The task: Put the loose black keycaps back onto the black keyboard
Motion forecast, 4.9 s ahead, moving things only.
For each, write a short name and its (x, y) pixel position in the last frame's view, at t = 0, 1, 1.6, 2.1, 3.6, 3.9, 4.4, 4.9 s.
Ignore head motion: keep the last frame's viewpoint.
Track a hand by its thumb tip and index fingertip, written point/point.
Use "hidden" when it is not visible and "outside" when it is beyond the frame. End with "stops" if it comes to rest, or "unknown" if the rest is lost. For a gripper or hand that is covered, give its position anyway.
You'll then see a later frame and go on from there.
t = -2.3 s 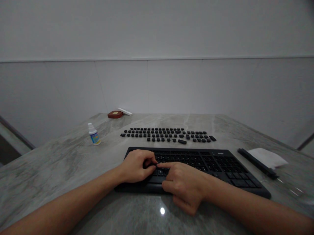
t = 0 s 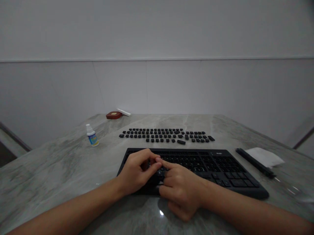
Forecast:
small black keycap: (148, 140) (148, 140) (146, 142) (164, 150) (164, 163) (164, 166) stops
left hand: (159, 162)/(159, 163) (147, 142)/(149, 139) (145, 142)/(145, 142) (159, 155)/(165, 145) (160, 166)/(162, 164) (162, 168)/(164, 171) (162, 167)/(162, 170) (163, 167)/(162, 173)
right hand: (170, 202)/(170, 201) (174, 154)/(172, 158) (178, 149)/(175, 152) (170, 146)/(171, 148) (165, 162)/(165, 166) (164, 164)/(165, 168) (165, 163)/(164, 167) (164, 163)/(163, 166)

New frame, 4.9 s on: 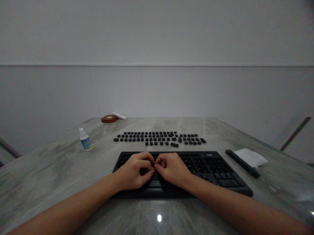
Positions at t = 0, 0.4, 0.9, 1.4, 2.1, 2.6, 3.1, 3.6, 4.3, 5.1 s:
small black keycap: (147, 144) (147, 144) (147, 144) (147, 144) (147, 144) (147, 144) (147, 144) (148, 140) (161, 157) (161, 162)
left hand: (154, 170)/(153, 176) (153, 171)/(149, 179) (152, 175)/(147, 183) (152, 171)/(145, 179) (149, 159)/(147, 166) (141, 140)/(146, 140) (146, 144)/(147, 144) (147, 141)/(147, 144) (156, 162)/(160, 151) (160, 166)/(159, 163)
right hand: (157, 166)/(155, 169) (157, 167)/(157, 170) (157, 164)/(158, 168) (157, 166)/(159, 170) (158, 158)/(163, 161) (163, 151)/(168, 154) (162, 152)/(168, 155) (162, 151)/(168, 155) (165, 164)/(161, 157) (165, 166)/(162, 160)

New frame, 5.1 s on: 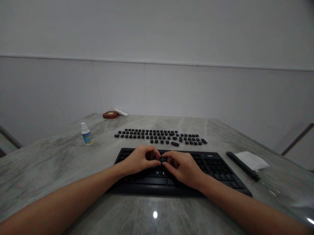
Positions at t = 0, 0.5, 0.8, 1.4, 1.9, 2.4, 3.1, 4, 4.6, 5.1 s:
small black keycap: (161, 160) (160, 162) (160, 166) (159, 167) (159, 167) (159, 168) (159, 168) hidden hidden hidden
small black keycap: (152, 141) (152, 141) (152, 141) (152, 141) (152, 141) (152, 141) (152, 141) (152, 141) (151, 143) (165, 155)
left hand: (160, 163)/(160, 161) (160, 166)/(159, 162) (158, 168)/(158, 167) (157, 167)/(158, 167) (157, 168)/(158, 168) (158, 167)/(157, 169) (157, 167)/(159, 167) (148, 150)/(151, 150) (152, 148)/(146, 154) (146, 157)/(146, 159)
right hand: (165, 164)/(162, 158) (164, 165)/(162, 164) (163, 169)/(161, 170) (162, 169)/(159, 171) (170, 168)/(161, 171) (173, 171)/(160, 174) (169, 172)/(164, 179) (153, 140)/(151, 141) (153, 143)/(151, 144) (169, 156)/(167, 145)

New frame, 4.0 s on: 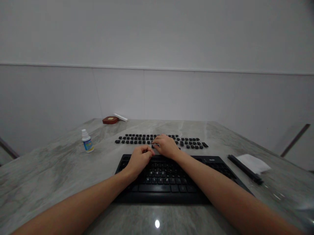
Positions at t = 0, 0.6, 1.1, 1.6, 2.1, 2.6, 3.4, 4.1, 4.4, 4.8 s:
small black keycap: (153, 146) (152, 148) (167, 160) (169, 166) (169, 166) (168, 173) stops
left hand: (150, 155)/(152, 156) (153, 153)/(148, 160) (147, 163)/(148, 165) (166, 172)/(167, 166) (160, 166)/(166, 164) (152, 165)/(163, 168) (153, 169)/(167, 176) (159, 171)/(170, 180) (161, 173)/(167, 183) (165, 170)/(167, 162)
right hand: (154, 145)/(151, 146) (154, 148)/(152, 149) (171, 161)/(168, 150) (172, 169)/(170, 158) (172, 169)/(168, 162) (169, 174)/(168, 176) (172, 174)/(168, 178) (176, 177)/(169, 181) (175, 181)/(174, 187) (171, 176)/(168, 176)

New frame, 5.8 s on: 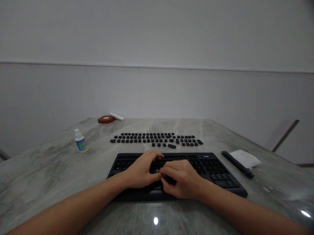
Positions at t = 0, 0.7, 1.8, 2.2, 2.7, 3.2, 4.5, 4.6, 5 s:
small black keycap: (154, 145) (153, 145) (153, 149) (164, 150) (163, 146) (161, 147) (170, 163) (172, 161) (170, 167)
left hand: (162, 174)/(164, 159) (141, 162)/(140, 164) (141, 160)/(148, 163) (143, 160)/(142, 162) (144, 163)/(142, 168) (146, 164)/(144, 167) (158, 175)/(169, 171) stops
right hand: (165, 178)/(162, 179) (155, 145)/(152, 143) (152, 150)/(151, 149) (157, 139)/(157, 141) (163, 146)/(166, 148) (175, 149)/(172, 146) (173, 163)/(169, 163) (176, 161)/(170, 160) (173, 168)/(170, 168)

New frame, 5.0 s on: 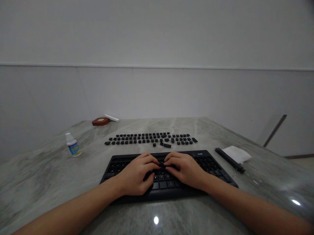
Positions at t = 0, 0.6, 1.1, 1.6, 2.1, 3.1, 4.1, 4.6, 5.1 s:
right hand: (167, 168)/(165, 168) (169, 166)/(167, 158) (165, 173)/(164, 176) (166, 173)/(168, 177) (165, 172)/(163, 175) (165, 170)/(162, 173) (164, 172)/(162, 175) (164, 174)/(165, 181) (163, 160)/(163, 163)

